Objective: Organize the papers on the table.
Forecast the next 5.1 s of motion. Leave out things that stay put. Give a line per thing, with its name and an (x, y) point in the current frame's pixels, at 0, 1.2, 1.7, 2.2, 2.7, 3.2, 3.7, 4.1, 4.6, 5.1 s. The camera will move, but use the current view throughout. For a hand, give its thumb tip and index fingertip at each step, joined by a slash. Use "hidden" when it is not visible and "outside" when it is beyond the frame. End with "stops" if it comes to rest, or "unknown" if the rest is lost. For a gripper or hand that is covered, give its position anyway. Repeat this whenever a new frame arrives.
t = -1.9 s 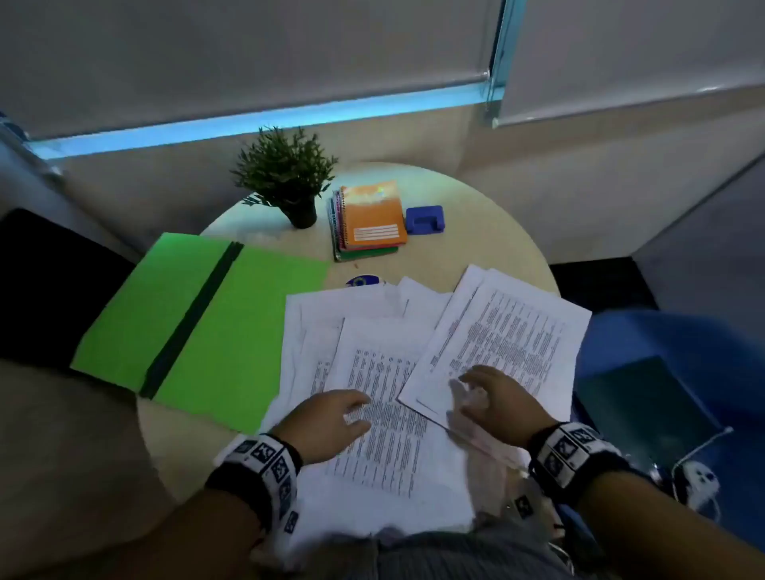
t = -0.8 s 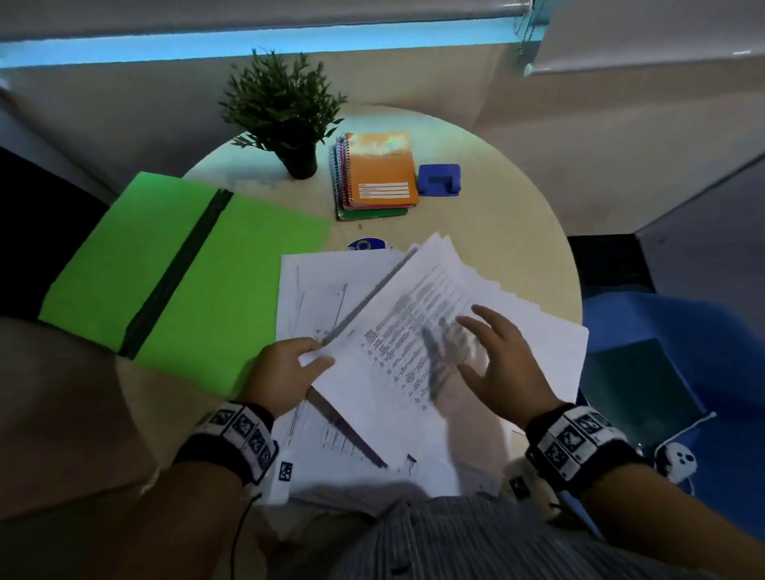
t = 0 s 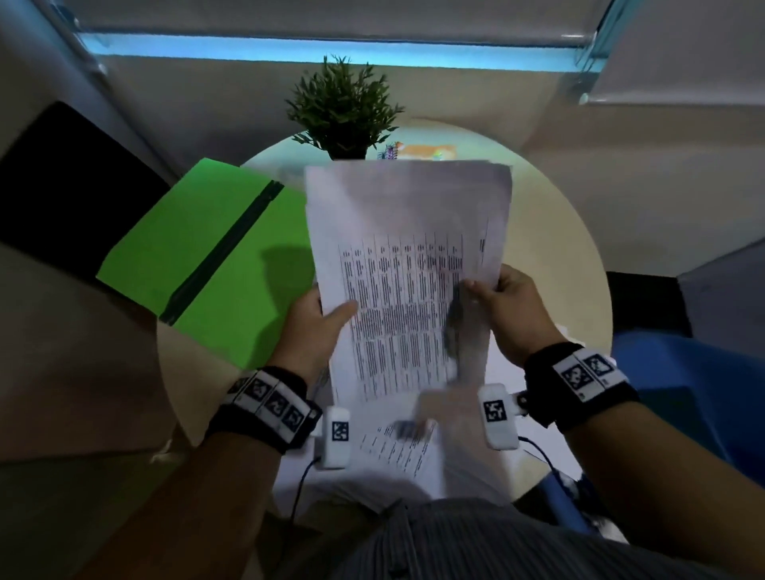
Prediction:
stack of printed papers: (406, 287) (365, 369) (382, 395) (405, 374) (429, 354) (414, 381) (415, 389) (431, 379) (436, 385) (422, 364)
left hand: (358, 299)/(355, 287) (321, 350)/(313, 362) (338, 362)/(333, 354) (365, 353)/(365, 340) (400, 324)/(402, 324) (354, 333)/(366, 324) (367, 340)/(357, 328) (341, 325)/(337, 342) (366, 336)/(364, 318) (363, 265)/(372, 274)
right hand: (466, 282)/(458, 278) (482, 349)/(501, 328) (467, 341)/(490, 317) (483, 346)/(467, 310) (485, 332)/(487, 316) (471, 341)/(473, 349) (459, 365)/(462, 364) (500, 353)/(499, 354) (495, 363)/(492, 364) (482, 330)/(478, 323)

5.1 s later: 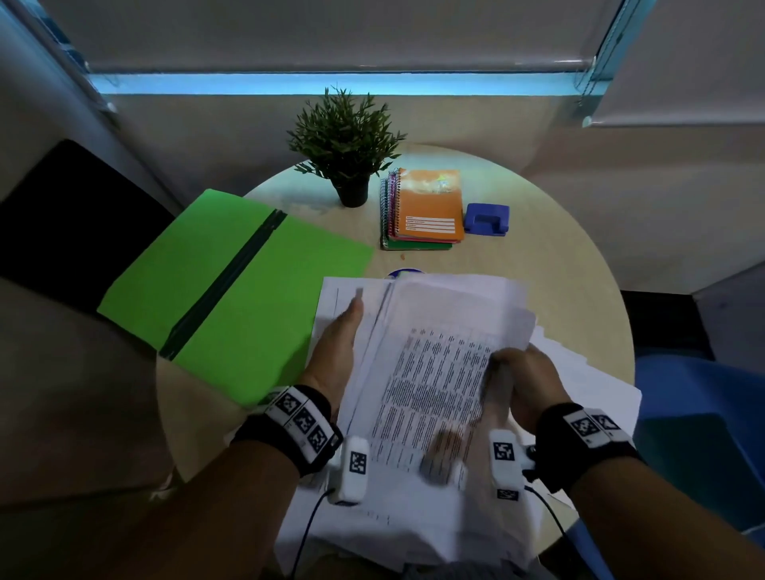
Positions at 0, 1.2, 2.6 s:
stack of printed papers: (433, 401) (416, 285) (424, 307)
left hand: (368, 298)/(378, 306) (331, 283)/(316, 260) (362, 318)/(351, 294)
right hand: (495, 362)/(491, 354) (494, 293)/(495, 252) (475, 343)/(458, 320)

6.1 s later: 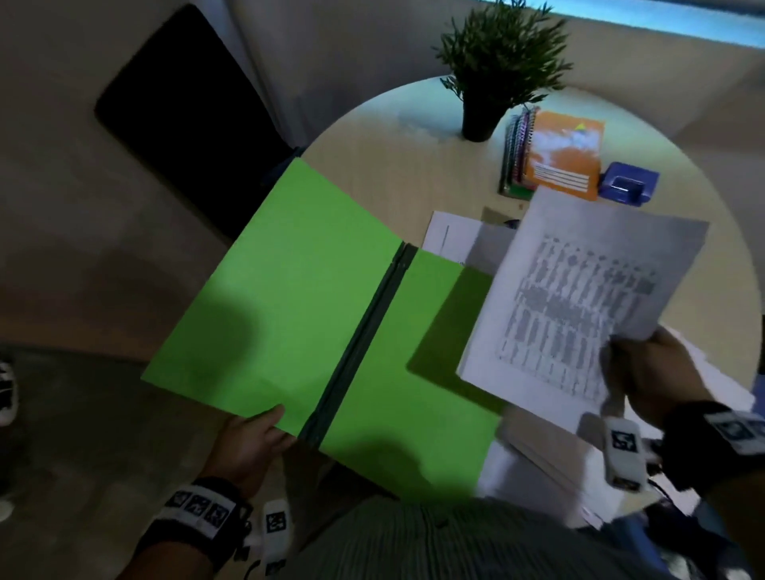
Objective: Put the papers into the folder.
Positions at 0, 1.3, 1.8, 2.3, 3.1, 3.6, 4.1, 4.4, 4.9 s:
green folder: (356, 343) hidden (330, 326) (341, 322) stops
stack of printed papers: (576, 311) (403, 348) (417, 328) stops
stack of printed papers: (507, 368) (507, 368) (507, 368) (507, 368) (507, 368) (568, 376) (660, 399) (552, 366) (510, 381)
right hand: (621, 346)/(614, 339) (451, 351)/(446, 339) (501, 338)/(500, 336) (672, 411)/(667, 398) (565, 359)/(571, 338) (567, 338)/(562, 332) (677, 379)/(667, 364) (680, 355)/(684, 348) (621, 385)/(624, 373)

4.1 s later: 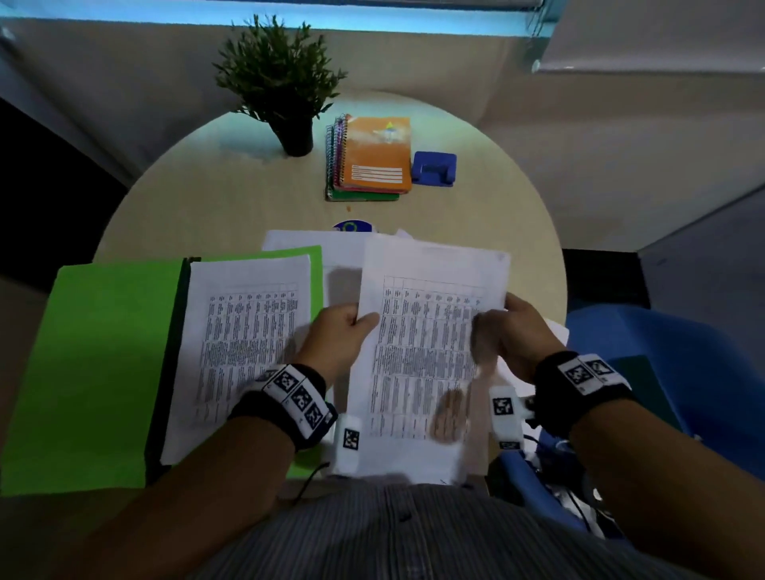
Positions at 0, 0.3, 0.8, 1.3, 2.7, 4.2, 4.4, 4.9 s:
stack of printed papers: (424, 359) (352, 354) (333, 379) (318, 356) (313, 368) (351, 338) (367, 276) (367, 275)
left hand: (377, 312)/(374, 319) (300, 319)/(298, 339) (278, 354)/(279, 355) (259, 345)/(265, 341) (257, 375)/(247, 367) (301, 329)/(307, 318) (331, 274)/(348, 285) (312, 284)/(293, 250)
right hand: (484, 333)/(476, 321) (492, 310)/(502, 302) (452, 351)/(456, 339) (522, 295)/(525, 293) (464, 338)/(480, 305) (487, 220)/(490, 227) (365, 302)/(371, 313) (433, 263)/(466, 232)

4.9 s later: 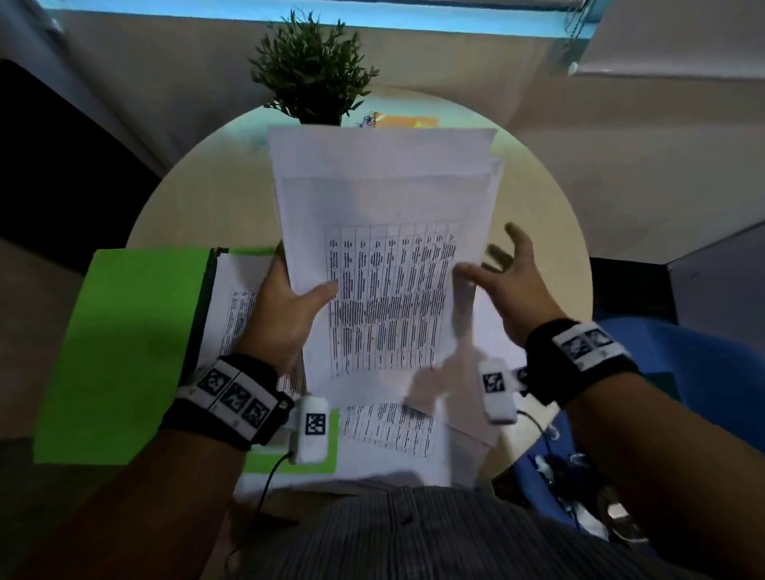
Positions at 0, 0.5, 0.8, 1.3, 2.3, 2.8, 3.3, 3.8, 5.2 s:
stack of printed papers: (388, 275) (429, 199) (416, 220) (427, 224) (459, 254) (447, 251) (438, 262) hidden (253, 346)
left hand: (336, 282)/(318, 247) (359, 233)/(320, 186) (345, 234)/(311, 188) (350, 236)/(327, 189) (359, 239)/(351, 204) (371, 254)/(369, 227) (360, 320)/(364, 310) unknown
right hand: (457, 267)/(492, 237) (497, 232)/(508, 193) (487, 235)/(484, 206) (495, 243)/(497, 219) (512, 268)/(512, 246) (493, 287)/(481, 260) (497, 296)/(486, 278) unknown

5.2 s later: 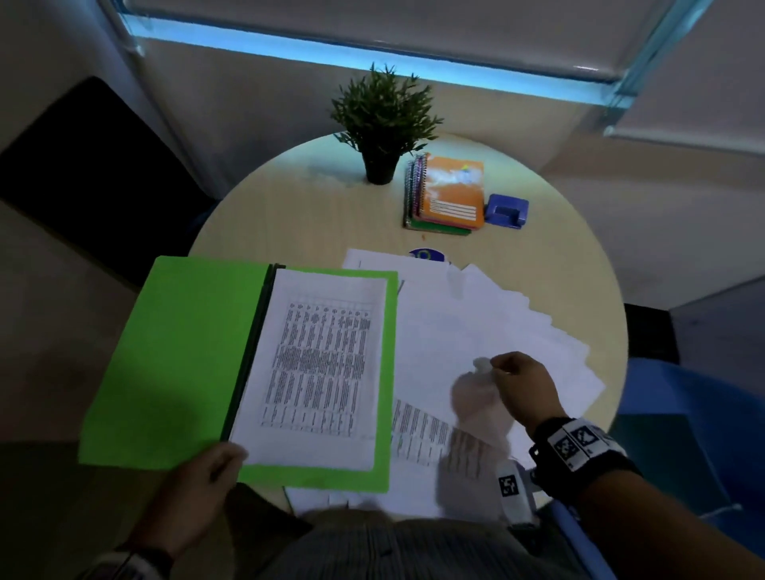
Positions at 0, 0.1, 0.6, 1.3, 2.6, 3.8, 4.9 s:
printed paper sheet: (460, 353) (460, 353) (460, 353) (502, 367) (645, 293) (445, 328) (582, 303)
printed paper sheet: hidden hidden hidden hidden (506, 376) (522, 344) (562, 324)

